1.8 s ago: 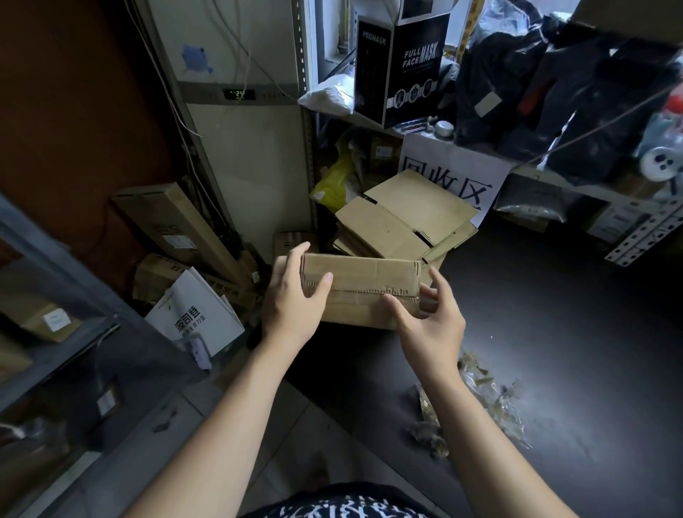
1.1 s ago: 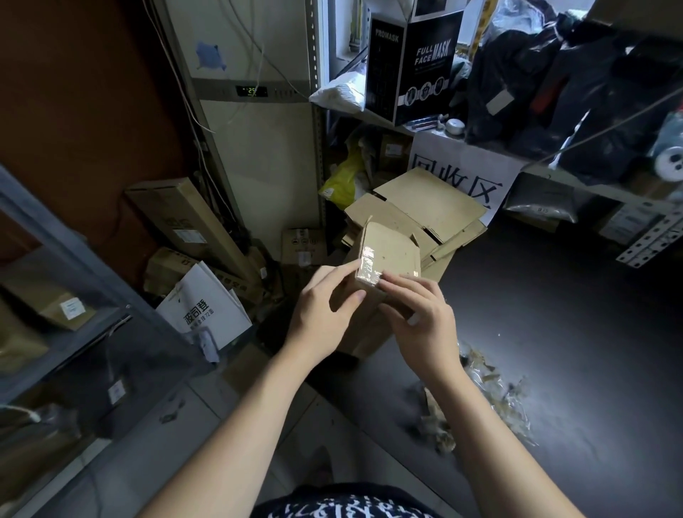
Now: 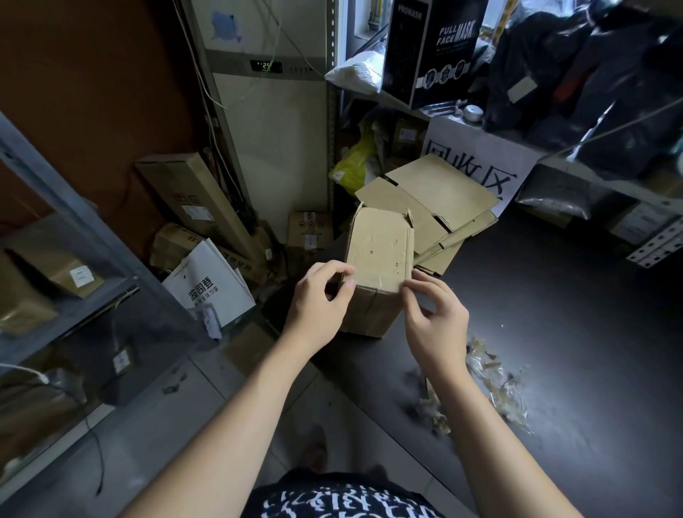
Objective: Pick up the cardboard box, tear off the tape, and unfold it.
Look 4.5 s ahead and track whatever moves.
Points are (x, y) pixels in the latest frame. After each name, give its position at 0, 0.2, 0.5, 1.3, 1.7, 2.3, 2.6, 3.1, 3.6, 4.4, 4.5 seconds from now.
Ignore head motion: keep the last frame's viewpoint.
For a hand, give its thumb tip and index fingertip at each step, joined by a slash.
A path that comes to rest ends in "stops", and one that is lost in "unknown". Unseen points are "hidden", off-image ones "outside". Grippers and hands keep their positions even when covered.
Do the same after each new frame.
small brown cardboard box: (377, 271) (377, 272) (378, 271) (377, 269) (378, 268) (371, 242) (360, 251) (362, 259) (363, 259) (368, 263) (368, 264)
clear tape strip: (374, 284) (374, 283) (375, 283) (374, 282) (375, 278) (374, 267) (376, 269) (392, 288) (402, 290) (414, 296) (414, 297)
left hand: (349, 279)/(355, 273) (351, 275)/(355, 274) (349, 270)/(355, 273) (347, 264)/(352, 268) (352, 268)/(355, 268) (356, 260)/(357, 263) (368, 274)/(370, 273) (379, 295)/(374, 256) (390, 295)/(384, 260) (402, 304)/(397, 269) (400, 305)/(397, 270)
right hand: (410, 290)/(405, 284) (409, 289)/(405, 285) (408, 289)/(403, 285) (404, 289)/(401, 285) (406, 285)/(402, 283) (399, 282)/(398, 275) (381, 283)/(378, 274) (395, 291)/(392, 291) (407, 293)/(405, 296) (415, 291)/(418, 293) (416, 289)/(413, 297)

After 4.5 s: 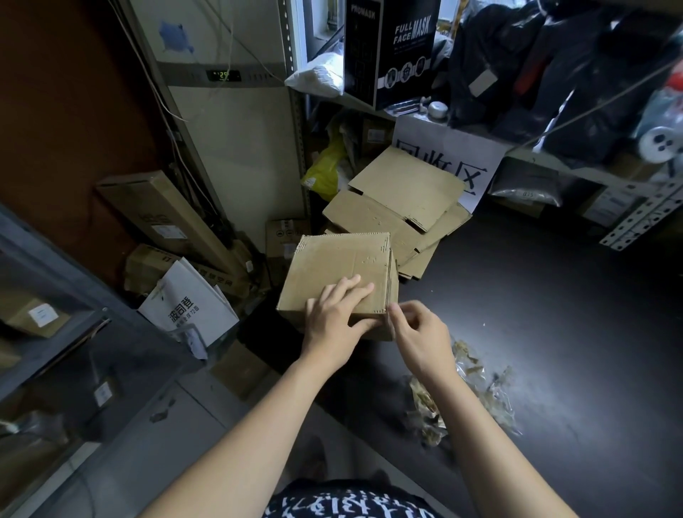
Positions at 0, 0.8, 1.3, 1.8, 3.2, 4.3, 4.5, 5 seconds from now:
small brown cardboard box: (339, 280) (323, 293) (330, 298) (333, 299) (327, 283) (336, 288) stops
clear tape strip: (390, 310) (380, 323) (389, 324) (390, 321) (383, 301) (368, 293) (368, 295) (379, 297)
left hand: (377, 319)/(370, 282) (371, 331)/(358, 296) (378, 337)/(368, 302) (375, 338)/(372, 302) (365, 301)/(357, 268) (353, 311)/(337, 286) (359, 311)/(354, 271) (379, 300)/(364, 275)
right hand: (390, 302)/(389, 310) (380, 320)/(380, 329) (395, 323)/(394, 333) (394, 313)/(396, 304) (386, 302)/(385, 308) (384, 292)/(380, 293) (385, 292)/(383, 292) (389, 304)/(391, 310)

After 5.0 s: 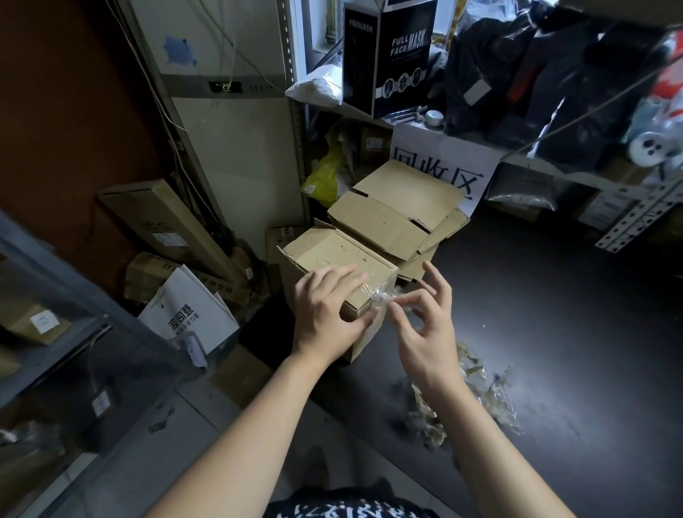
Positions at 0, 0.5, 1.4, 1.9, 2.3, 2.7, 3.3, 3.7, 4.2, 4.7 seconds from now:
small brown cardboard box: (337, 284) (346, 289) (342, 288) (344, 290) (347, 290) (346, 290) (333, 286) (323, 285) (329, 278) (338, 283)
clear tape strip: (381, 296) (386, 309) (381, 296) (383, 309) (387, 311) (386, 314) (331, 318) (335, 312) (304, 303) (298, 310)
left hand: (381, 300)/(365, 276) (382, 310)/(368, 281) (383, 312)/(369, 281) (382, 315)/(370, 283) (380, 318)/(371, 284) (376, 319)/(369, 285) (325, 331)/(340, 288) (329, 311)/(329, 312) (310, 319)/(308, 299) (308, 312)/(301, 314)
right hand: (391, 303)/(392, 309) (404, 316)/(400, 320) (386, 297)/(392, 286) (396, 278)/(398, 287) (403, 291)/(399, 296) (403, 295)/(401, 298) (375, 303)/(360, 289) (358, 302)/(342, 289) (331, 316)/(331, 302) (318, 317)/(331, 300)

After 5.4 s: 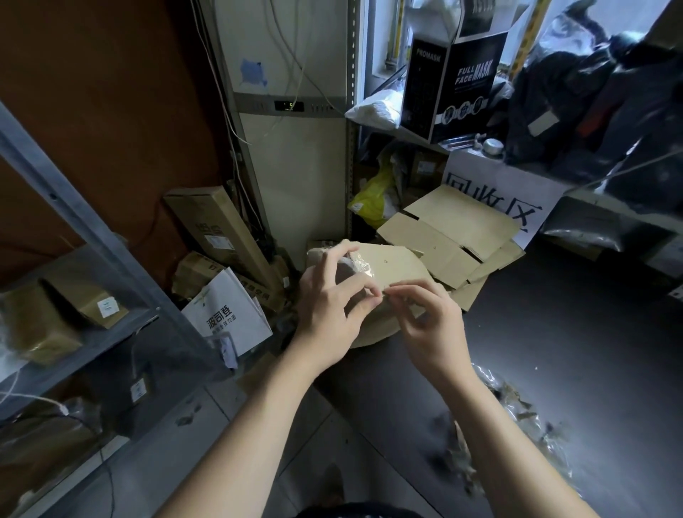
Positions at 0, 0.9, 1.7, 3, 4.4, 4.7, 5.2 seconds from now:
small brown cardboard box: (376, 288) (371, 323) (374, 328) (376, 331) (382, 332) (386, 339) (375, 335)
clear tape strip: (365, 269) (426, 281) (430, 288) (437, 288) (481, 394) (480, 396) hidden
left hand: (379, 297)/(377, 295) (416, 329)/(413, 290) (415, 341)/(416, 302) (410, 346)/(410, 315) (422, 337)/(420, 305) (422, 329)/(428, 311) (340, 357)/(315, 318)
right hand: (393, 297)/(387, 294) (451, 324)/(444, 318) (443, 319)/(450, 324) (449, 301)/(449, 305) (467, 415)/(470, 415) (468, 398)/(468, 379) (409, 337)/(410, 312)

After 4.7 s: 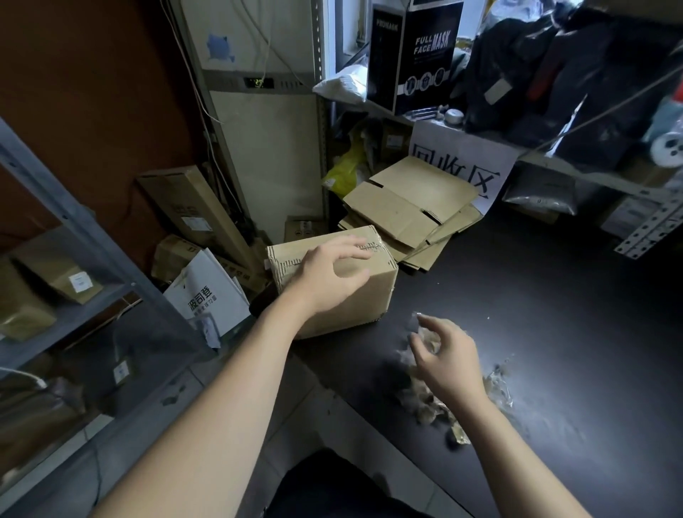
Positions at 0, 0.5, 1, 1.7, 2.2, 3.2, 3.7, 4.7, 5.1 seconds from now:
small brown cardboard box: (334, 281) (325, 278) (329, 250) (311, 255) (307, 255) (299, 248) (326, 224) (317, 256) (310, 254)
clear tape strip: hidden hidden (331, 228) hidden hidden hidden (342, 206) (341, 246) (334, 243)
left hand: (366, 270)/(373, 254) (292, 299)/(269, 266) (297, 261)/(288, 234) (332, 271)/(320, 238) (330, 268)/(319, 238) (316, 243)/(313, 220) (294, 227)/(279, 196) (325, 252)/(328, 228) (311, 247)/(317, 225)
right hand: (413, 335)/(415, 320) (357, 279)/(357, 257) (353, 251)/(354, 242) (348, 262)/(360, 232) (352, 257)/(346, 237) (344, 253)/(351, 247) (375, 232)/(378, 221) (370, 256)/(368, 249) (360, 247)/(358, 247)

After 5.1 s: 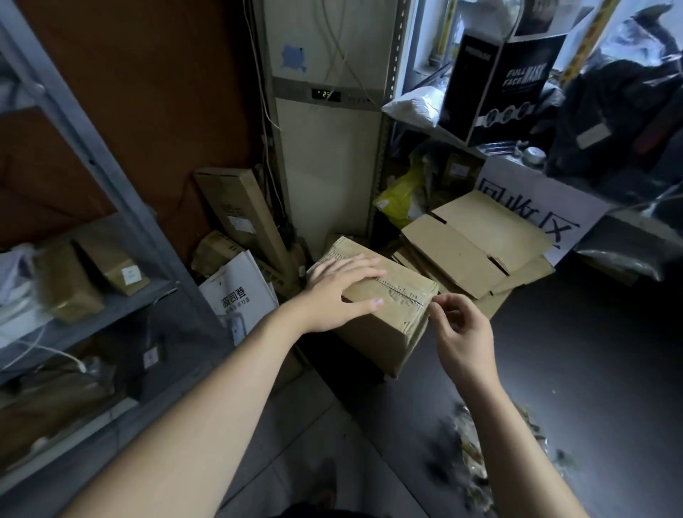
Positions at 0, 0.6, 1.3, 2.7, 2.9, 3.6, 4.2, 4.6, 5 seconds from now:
small brown cardboard box: (376, 303) (384, 300) (385, 301) (393, 305) (388, 304) (370, 288) (371, 292) (404, 302) (409, 302)
clear tape strip: (403, 295) (414, 290) (425, 292) (405, 289) (395, 281) (374, 247) (359, 267) (351, 252) (372, 249)
left hand: (380, 298)/(386, 271) (398, 295)/(398, 269) (402, 300)/(401, 269) (392, 284)/(396, 294) (388, 275)/(387, 285) (361, 244)/(362, 255) (347, 248)/(338, 269) (341, 270)/(327, 257) (349, 249)/(343, 246)
right hand: (431, 303)/(430, 303) (445, 300)/(440, 305) (449, 291)/(451, 293) (427, 307)/(448, 284) (387, 322)/(424, 272) (351, 307)/(382, 263) (361, 319)/(387, 268) (397, 318)/(430, 281) (402, 321)/(437, 286)

